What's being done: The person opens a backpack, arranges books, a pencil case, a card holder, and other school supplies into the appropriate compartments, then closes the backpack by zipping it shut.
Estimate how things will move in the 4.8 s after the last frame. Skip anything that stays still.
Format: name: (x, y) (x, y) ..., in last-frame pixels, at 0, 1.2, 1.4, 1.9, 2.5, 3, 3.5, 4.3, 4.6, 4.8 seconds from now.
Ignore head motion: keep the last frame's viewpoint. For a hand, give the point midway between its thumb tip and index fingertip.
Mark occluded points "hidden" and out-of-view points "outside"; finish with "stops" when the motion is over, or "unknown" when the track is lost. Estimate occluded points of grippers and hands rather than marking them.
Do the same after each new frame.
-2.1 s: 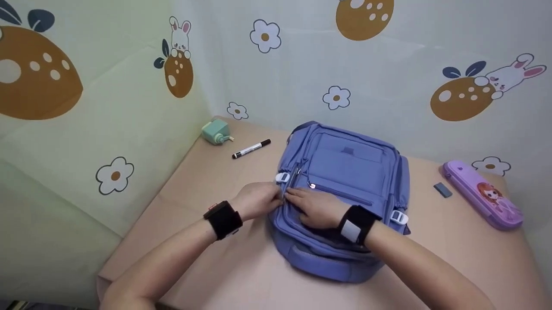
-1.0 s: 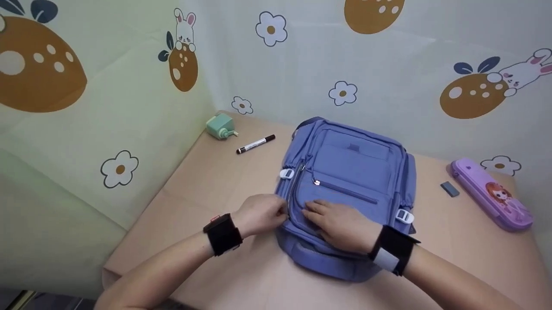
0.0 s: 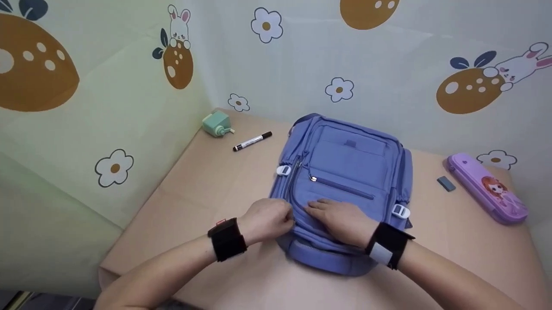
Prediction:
left hand: (285, 225) (295, 230) (296, 229) (324, 235) (328, 235) (330, 236) (340, 243) (303, 228) stops
right hand: (308, 216) (350, 246) (352, 241) (353, 238) (374, 241) (371, 238) (372, 238) (370, 239) (353, 243) (330, 248)

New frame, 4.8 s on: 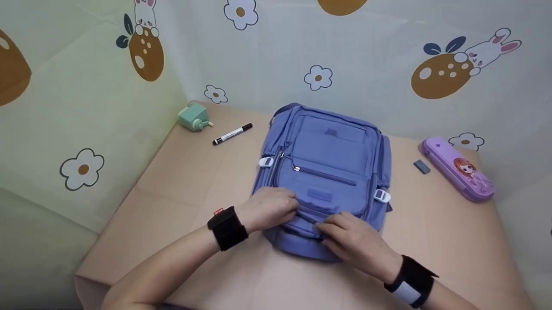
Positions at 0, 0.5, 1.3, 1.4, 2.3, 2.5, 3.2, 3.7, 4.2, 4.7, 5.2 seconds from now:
left hand: (290, 215) (290, 214) (288, 214) (288, 214) (330, 226) (331, 226) (330, 225) stops
right hand: (317, 236) (328, 237) (368, 230) (371, 230) (365, 228) (362, 228) (374, 208) (373, 210) (377, 201) (381, 178) (380, 180)

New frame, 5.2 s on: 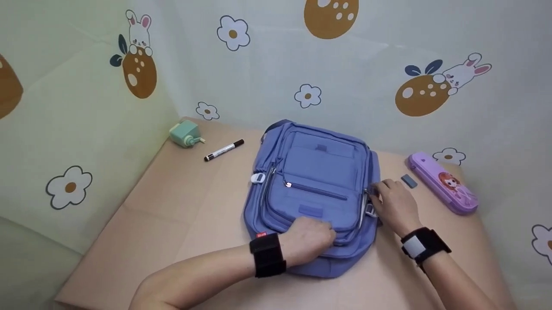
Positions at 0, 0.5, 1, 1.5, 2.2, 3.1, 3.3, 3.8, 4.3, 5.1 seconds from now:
purple pencil case: (442, 183) (442, 183) (442, 183) (442, 183) (442, 183) (442, 183) (442, 183) (442, 183) (437, 179) (453, 151)
left hand: (320, 243) (329, 232) (332, 206) (261, 171) (282, 166) (287, 164) (285, 165) (286, 165) (283, 169) (283, 168)
right hand: (370, 194) (360, 208) (344, 192) (350, 186) (352, 177) (350, 178) (356, 182) (439, 182) (445, 193) (455, 173)

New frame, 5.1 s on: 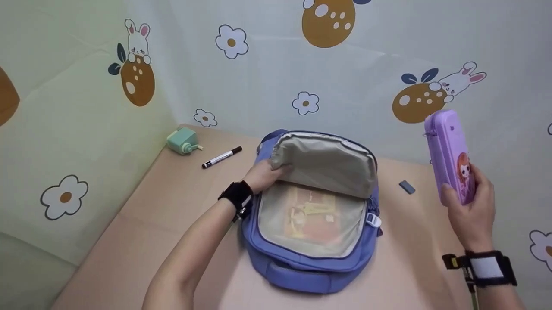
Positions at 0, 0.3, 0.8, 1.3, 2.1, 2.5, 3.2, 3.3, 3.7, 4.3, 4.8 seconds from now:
purple pencil case: (450, 158) (352, 199) (321, 207) (337, 197) (342, 208) stops
left hand: (281, 175) (284, 174) (284, 170) (286, 165) (284, 169) (284, 167) (251, 164) (243, 161) (231, 162) (192, 148) (179, 146)
right hand: (452, 180) (376, 213) (329, 218) (335, 206) (366, 184) (351, 181) stops

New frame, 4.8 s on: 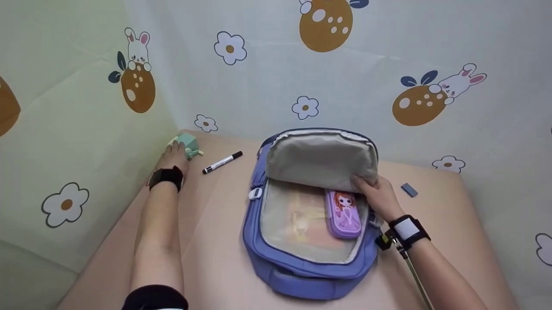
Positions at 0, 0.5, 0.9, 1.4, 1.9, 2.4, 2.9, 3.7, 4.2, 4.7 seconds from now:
mint green pencil sharpener: (186, 144) (185, 152) (184, 152) (179, 152) (224, 145) (295, 213) (309, 210) (305, 201) hidden hidden
left hand: (179, 152) (177, 165) (176, 157) (168, 153) (213, 146) (289, 208) (303, 206) (262, 174) (265, 207) (262, 228)
right hand: (352, 181) (352, 181) (352, 180) (352, 180) (351, 180) (350, 183) (349, 176) (345, 182) (352, 206) (358, 228)

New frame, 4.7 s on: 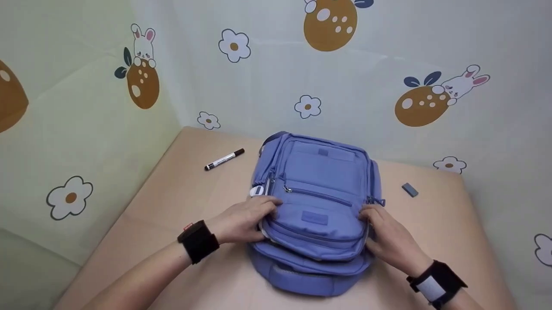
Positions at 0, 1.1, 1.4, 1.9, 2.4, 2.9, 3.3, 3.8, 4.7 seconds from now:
left hand: (266, 228) (348, 255) (347, 256) (346, 255) (345, 254) (343, 253) (327, 249) (327, 248) (316, 256)
right hand: (362, 228) (367, 200) (368, 203) (372, 207) (372, 220) (370, 224) (370, 227) (372, 242) (370, 257)

